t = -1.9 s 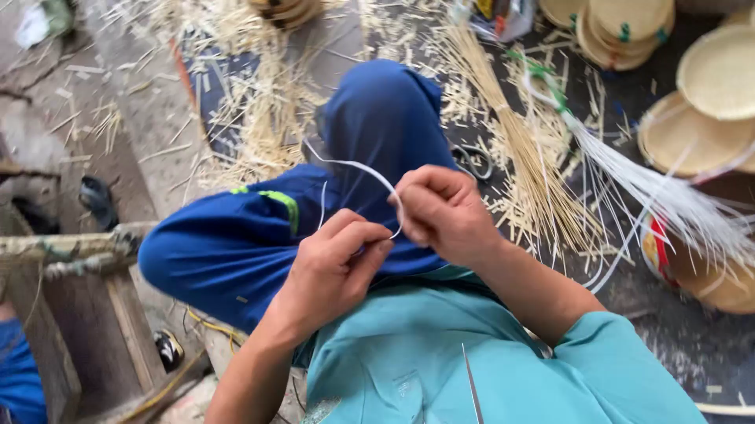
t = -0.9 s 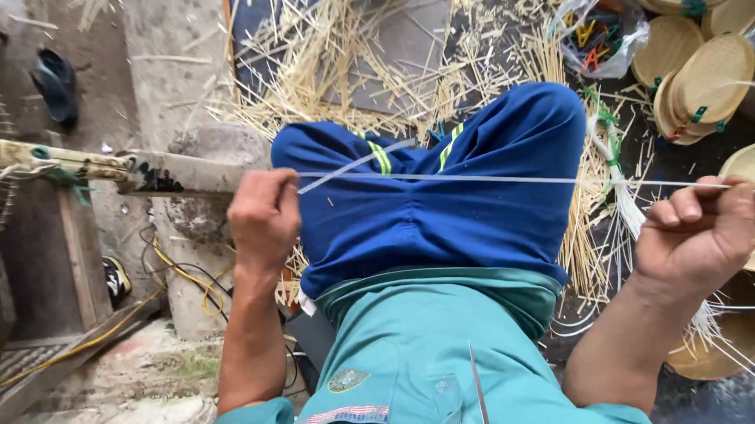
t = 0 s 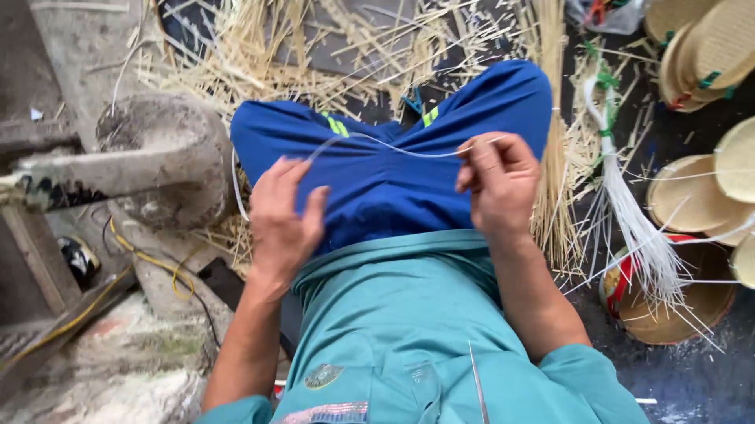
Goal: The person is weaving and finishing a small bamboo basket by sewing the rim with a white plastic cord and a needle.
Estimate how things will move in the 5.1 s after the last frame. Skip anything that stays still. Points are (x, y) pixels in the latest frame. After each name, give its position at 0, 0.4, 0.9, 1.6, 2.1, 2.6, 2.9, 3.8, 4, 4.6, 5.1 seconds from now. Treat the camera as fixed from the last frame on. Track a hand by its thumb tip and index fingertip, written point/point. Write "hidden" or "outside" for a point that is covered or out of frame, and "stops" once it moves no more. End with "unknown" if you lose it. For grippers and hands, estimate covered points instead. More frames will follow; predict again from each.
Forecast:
white plastic cord: (383, 144) (299, 167) (301, 159) (292, 168) (293, 168) (293, 169) (295, 170) (354, 166) (353, 166) (323, 145) (314, 138)
long metal needle: (478, 384) (478, 384) (487, 379) (433, 167) (432, 168) (430, 169) (430, 172) (398, 192) (397, 183) (328, 146) (321, 143)
round bamboo basket with green clip: (723, 42) (723, 42) (723, 42) (723, 42) (723, 42) (723, 42) (723, 42) (723, 42) (723, 42) outside (745, 43)
stack of clipped bamboo baskets: (696, 68) (696, 68) (696, 68) (696, 68) (696, 68) (696, 68) (696, 68) (696, 68) (696, 68) (724, 58) (714, 70)
left hand: (323, 187)/(306, 162) (402, 196)/(398, 179) (373, 190)/(370, 188) (375, 200)/(372, 201) (375, 205)/(372, 207) (375, 205)/(373, 205) (375, 207)/(373, 207) (390, 215)/(389, 205) (390, 208)/(389, 198) (326, 175)/(319, 178) (319, 171)/(311, 174)
right hand: (481, 142)/(478, 145) (421, 180)/(412, 183) (463, 368)/(411, 382) (421, 165)/(420, 161) (420, 167)/(417, 162) (418, 167)/(415, 165) (417, 170)/(414, 167) (425, 194)/(418, 196) (439, 185)/(428, 186) (724, 72)/(673, 72) (718, 81)/(695, 84)

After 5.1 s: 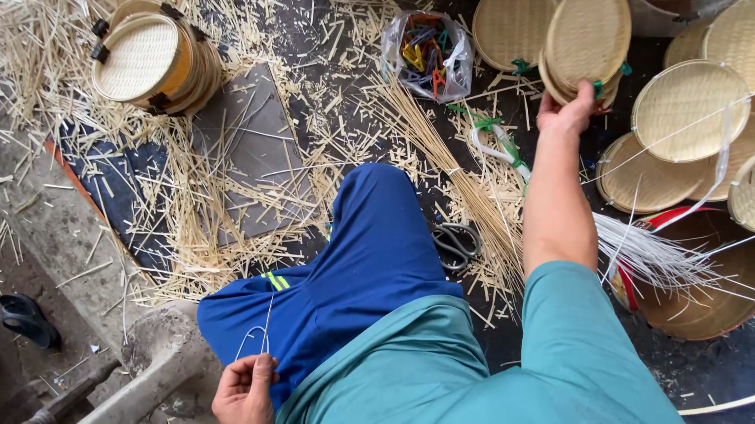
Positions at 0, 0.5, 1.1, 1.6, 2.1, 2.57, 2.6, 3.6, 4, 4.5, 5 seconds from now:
white plastic cord: (251, 331) (237, 349) (235, 354) (202, 391) (260, 317) (253, 313) (252, 313) (213, 307) (192, 320) (188, 341) (206, 302)
long metal needle: (268, 323) (265, 331) (226, 382) hidden hidden hidden hidden (279, 323) (272, 318) (268, 332) (305, 295)
round bamboo basket with green clip: (587, 39) (353, 121) (317, 173) (276, 247) (244, 422) (254, 422) (253, 422) (285, 401) (296, 385) (285, 405) (294, 393)
stack of clipped bamboo baskets: (580, 68) (367, 105) (319, 151) (281, 207) stops
left hand: (263, 356)/(261, 359) (262, 363)/(265, 363) (228, 387)/(228, 377) (182, 395)/(193, 381) (269, 335)/(280, 324) (273, 330)/(281, 326) (272, 331)/(280, 326) (283, 337)/(285, 312) (286, 328)/(292, 316) (282, 343)/(291, 325) (271, 308)/(287, 307)
right hand: (588, 77)/(578, 82) (404, 117)/(418, 81) (350, 157)/(373, 126) (321, 183)/(313, 172) (282, 319)/(269, 316) (304, 313)/(279, 315) (304, 313)/(280, 315) (325, 290)/(317, 286) (350, 280)/(342, 270) (325, 293)/(328, 296) (332, 280)/(331, 276)

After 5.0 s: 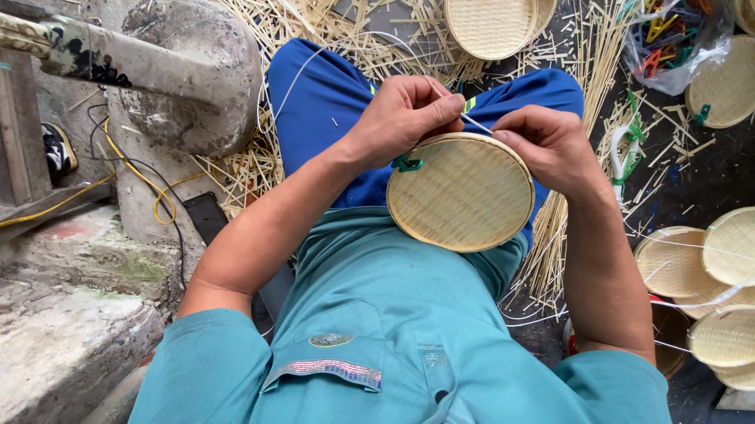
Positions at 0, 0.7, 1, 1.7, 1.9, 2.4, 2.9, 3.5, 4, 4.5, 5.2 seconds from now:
white plastic cord: (372, 33) (326, 67) (314, 70) (337, 66) (328, 67) (334, 58) (361, 57) (386, 49) (443, 19) (363, 34) (403, 35)
long metal needle: (474, 122) (530, 129) (525, 96) (465, 99) (464, 96) (461, 99) (455, 105) (436, 140) (436, 124) (429, 120) (440, 132)
round bamboo basket with green clip: (460, 192) (445, 181) (452, 183) (455, 183) (456, 181) (455, 184) (458, 183) (456, 178) (453, 155) (440, 150) (443, 155)
left hand: (460, 102)/(458, 116) (452, 122)/(451, 115) (460, 127)/(457, 121) (448, 128)/(449, 125) (450, 126)/(448, 124) (449, 130)/(449, 129) (450, 129)/(443, 127) (437, 128)/(435, 123) (427, 103)/(426, 94) (426, 119)/(433, 75) (425, 116)/(429, 103)
right hand: (499, 133)/(495, 130) (529, 132)/(524, 131) (533, 72)/(529, 78) (476, 54)/(477, 59) (473, 52)/(473, 54) (465, 61)/(466, 68) (450, 85)/(460, 99) outside/(656, 406) outside/(651, 392) (427, 128)/(434, 131) (444, 150)/(447, 141)

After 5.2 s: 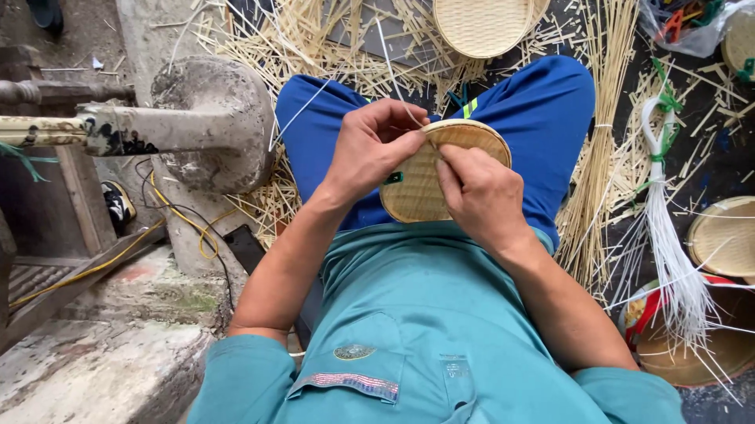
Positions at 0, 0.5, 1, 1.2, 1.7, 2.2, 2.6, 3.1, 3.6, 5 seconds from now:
white plastic cord: (387, 59) (435, 124) (499, 211) (531, 254) (575, 212) (525, 224) (469, 193) (521, 170) (474, 188) (474, 173)
long metal needle: (436, 150) hidden hidden hidden (505, 151) (488, 158) (437, 176) (419, 155) (618, 334) hidden
round bamboo basket with green clip: (444, 171) (384, 96) (390, 92) (441, 175) (475, 201) (474, 202) (454, 184) (440, 172) (406, 131) (472, 206)
left hand: (421, 134)/(424, 120) (317, 63)/(304, 56) (327, 50)/(324, 28) (421, 139)/(431, 117) (465, 182)/(475, 154) (467, 185)/(477, 158) (443, 158)/(454, 117) (413, 137)/(417, 112) (353, 97)/(350, 76) (466, 172)/(463, 158)

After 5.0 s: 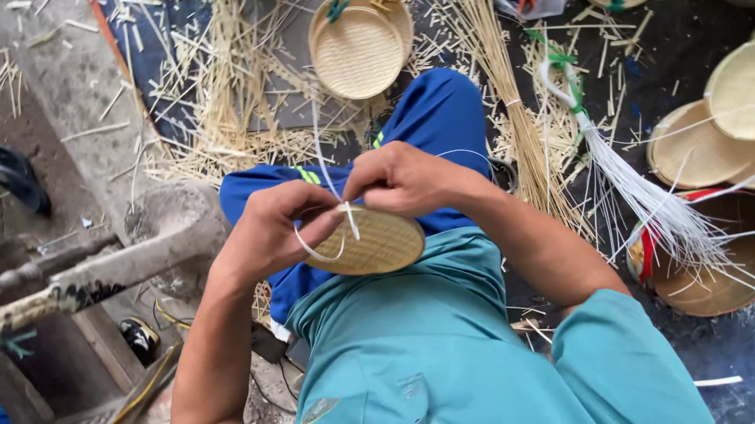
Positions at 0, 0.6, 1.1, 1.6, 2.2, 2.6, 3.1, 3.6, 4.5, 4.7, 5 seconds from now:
white plastic cord: (348, 212) (352, 172) (332, 183) (295, 190) (303, 199) (308, 190) (305, 192) (312, 191) (318, 185) (320, 189) (318, 193)
round bamboo basket with green clip: (360, 239) (345, 230) (336, 232) (326, 242) (322, 253) (321, 252) (319, 255) (328, 252) (333, 248) (331, 249) (326, 245)
thin bamboo strip: hidden (513, 80) (468, 95) (386, 121) (352, 156) (340, 155) (322, 164) (332, 158) (324, 170) (326, 171) (323, 181)
left hand: (338, 216)/(333, 205) (301, 215)/(300, 200) (306, 212)/(308, 203) (283, 204)/(286, 201) (289, 213)/(292, 206) (286, 188)/(296, 208) (291, 183)/(287, 217) (304, 223)/(315, 201) (309, 207)/(318, 191) (306, 210)/(314, 194) (302, 212)/(310, 197)
right hand: (372, 196)/(349, 198) (519, 74)/(522, 74) unknown

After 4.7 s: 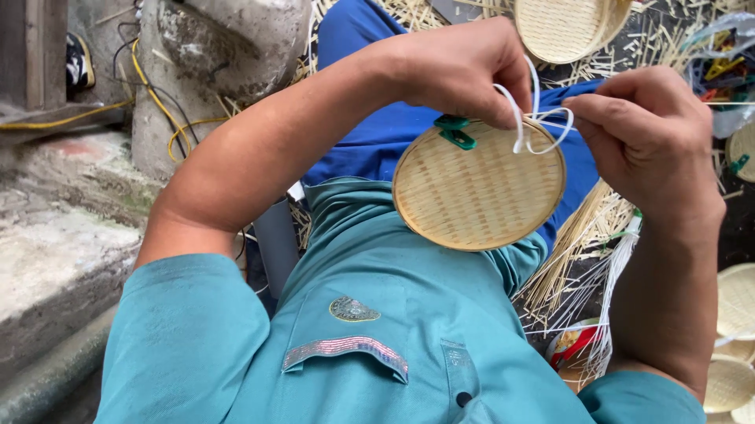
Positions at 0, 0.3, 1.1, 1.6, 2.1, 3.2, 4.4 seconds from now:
white plastic cord: (543, 121) (539, 123) (528, 120) (525, 114) (523, 125) (550, 180) (495, 149)
round bamboo basket with green clip: (479, 183) (486, 176) (487, 180) (488, 179) (482, 176) (495, 185) (480, 178)
thin bamboo strip: (564, 111) (559, 118) (555, 132) (549, 132) (629, 190) (635, 198) (626, 192)
left hand: (508, 128)/(520, 119) (508, 125)/(518, 118) (508, 120)/(506, 115) (508, 118)/(500, 114) (510, 117)/(504, 111) (521, 127)/(520, 123) (508, 114)/(506, 110)
right hand: (582, 114)/(578, 106) (561, 125)/(575, 115) (538, 128)/(538, 121) (534, 126)/(540, 121) (506, 176)/(522, 162) (567, 150)/(569, 120) (524, 161)/(535, 137)

